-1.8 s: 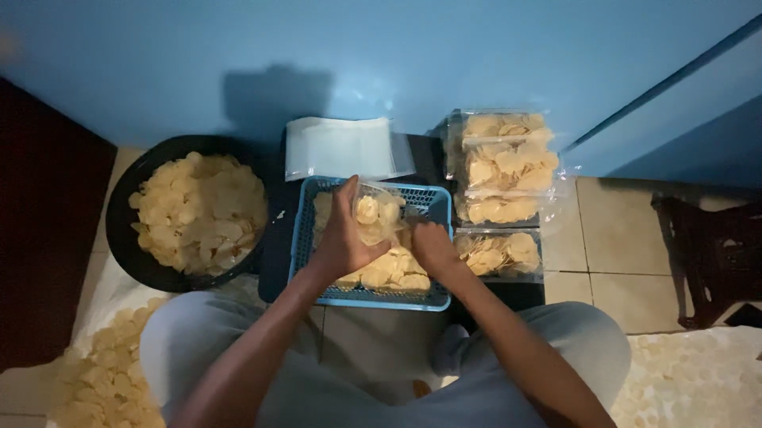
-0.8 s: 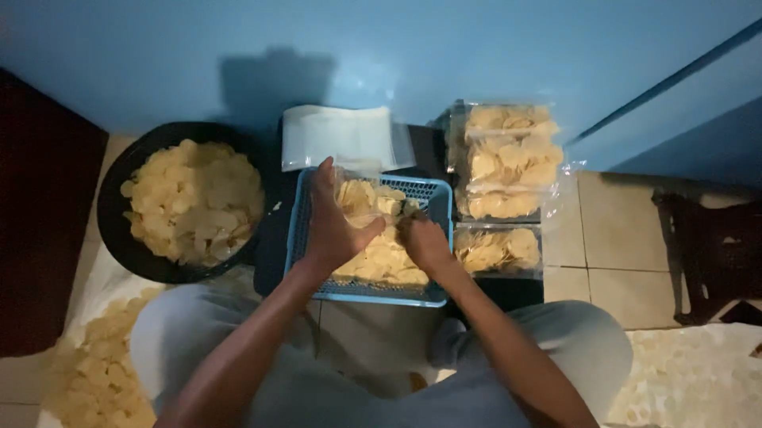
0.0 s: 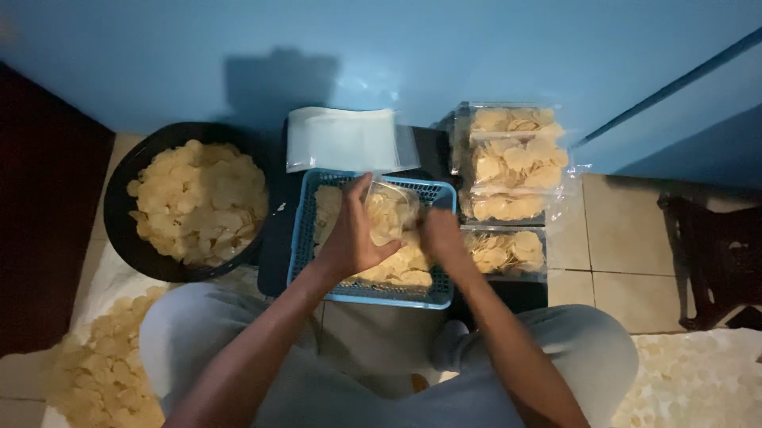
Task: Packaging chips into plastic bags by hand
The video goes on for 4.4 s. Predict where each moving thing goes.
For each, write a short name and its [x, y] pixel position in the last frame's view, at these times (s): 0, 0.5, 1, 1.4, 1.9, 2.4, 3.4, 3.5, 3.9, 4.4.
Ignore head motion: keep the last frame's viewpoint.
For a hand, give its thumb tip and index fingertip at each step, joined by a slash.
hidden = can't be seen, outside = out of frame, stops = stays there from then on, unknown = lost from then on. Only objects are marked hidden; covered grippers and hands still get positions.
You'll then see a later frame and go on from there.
clear plastic bag of chips: [388, 212] [390, 210] [390, 211] [392, 212] [391, 211] [394, 210] [372, 190] stops
handful of yellow chips: hidden [410, 196] [401, 202] [394, 220] hidden hidden hidden hidden hidden hidden
left hand: [398, 244]/[368, 176] [403, 240]/[373, 172] [401, 241]/[377, 175] [404, 240]/[381, 175] [407, 246]/[379, 175] [406, 247]/[376, 172] [394, 217]/[344, 149] [393, 216]/[344, 148] [393, 214]/[347, 147] [398, 216]/[351, 148]
right hand: [429, 222]/[433, 227] [419, 183]/[413, 176] [409, 212]/[411, 199] [401, 225]/[401, 219] [397, 220]/[400, 227] [395, 218]/[387, 230] [405, 252]/[405, 235] [406, 259]/[405, 245] [419, 232]/[423, 233] [399, 262]/[408, 234]

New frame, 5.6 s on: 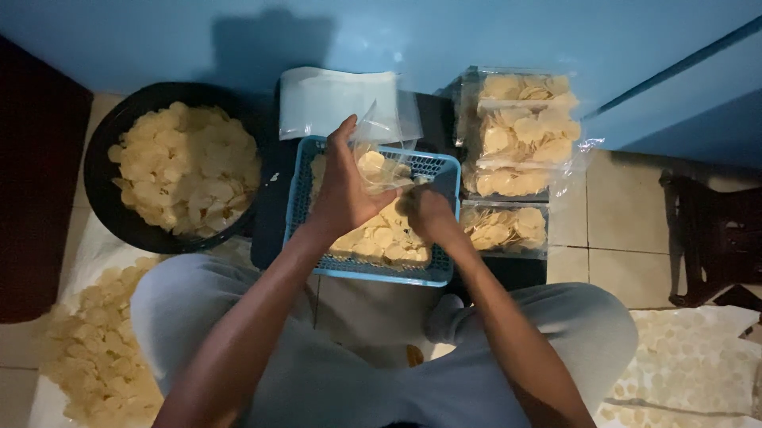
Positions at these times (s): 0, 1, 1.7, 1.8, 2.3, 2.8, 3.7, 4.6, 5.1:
clear plastic bag of chips: [380, 159] [384, 166] [391, 177] [394, 178] [396, 181] [398, 183] [384, 176] [373, 164] [383, 169]
handful of yellow chips: hidden [388, 224] [457, 152] [431, 162] [404, 182] hidden hidden hidden hidden
left hand: [396, 190]/[350, 114] [400, 199]/[362, 121] [395, 204]/[375, 134] [397, 206]/[382, 137] [396, 206]/[389, 143] [400, 214]/[387, 140] [398, 200]/[358, 124] [392, 188]/[343, 113] [397, 197]/[352, 123]
right hand: [401, 207]/[408, 206] [384, 241]/[385, 223] [456, 159]/[472, 149] [431, 169]/[447, 159] [418, 187]/[416, 181] [427, 201]/[430, 206] [440, 177]/[396, 157] [414, 223]/[420, 219] [406, 227]/[406, 220]

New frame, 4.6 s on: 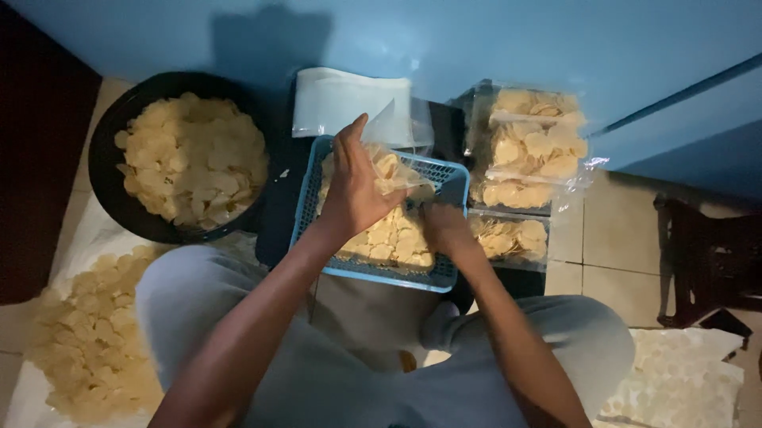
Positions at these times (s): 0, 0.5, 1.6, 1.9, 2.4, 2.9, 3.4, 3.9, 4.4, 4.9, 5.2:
clear plastic bag of chips: [391, 166] [400, 173] [401, 181] [407, 184] [413, 187] [411, 192] [413, 192] [420, 194] [416, 198] [416, 201] [418, 194]
handful of yellow chips: hidden hidden [426, 197] [473, 163] [429, 182] hidden hidden hidden hidden hidden hidden
left hand: [406, 191]/[367, 114] [411, 201]/[374, 125] [414, 220]/[385, 137] [420, 227]/[393, 143] [425, 221]/[401, 140] [422, 226]/[405, 147] [424, 225]/[406, 146] [422, 232]/[407, 154] [409, 250]/[403, 160] [405, 238]/[406, 166] [416, 229]/[412, 155]
right hand: [419, 229]/[425, 225] [412, 232]/[412, 225] [430, 198]/[441, 203] [469, 165]/[479, 161] [441, 181]/[435, 181] [425, 185]/[427, 192] [429, 181]/[432, 185] [438, 203]/[419, 198] [427, 217]/[420, 189] [438, 212]/[415, 205] [441, 223]/[438, 224]

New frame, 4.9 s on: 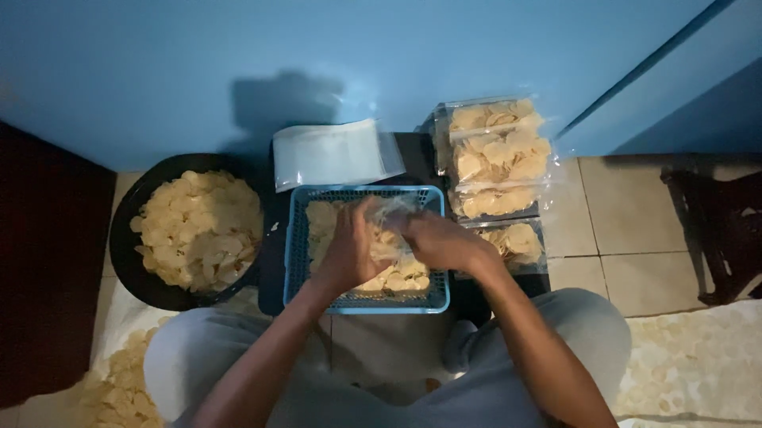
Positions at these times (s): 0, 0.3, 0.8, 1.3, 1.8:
clear plastic bag of chips: [387, 231] [388, 223] [382, 223] [353, 202] [352, 202]
left hand: [388, 266]/[371, 200] [394, 257]/[372, 189] [391, 252]/[366, 187] [379, 226]/[321, 168] [377, 223]/[320, 174]
right hand: [405, 237]/[384, 235] [415, 246]/[413, 248] [407, 232]/[399, 233] [422, 280]/[428, 274] [411, 273]/[408, 267]

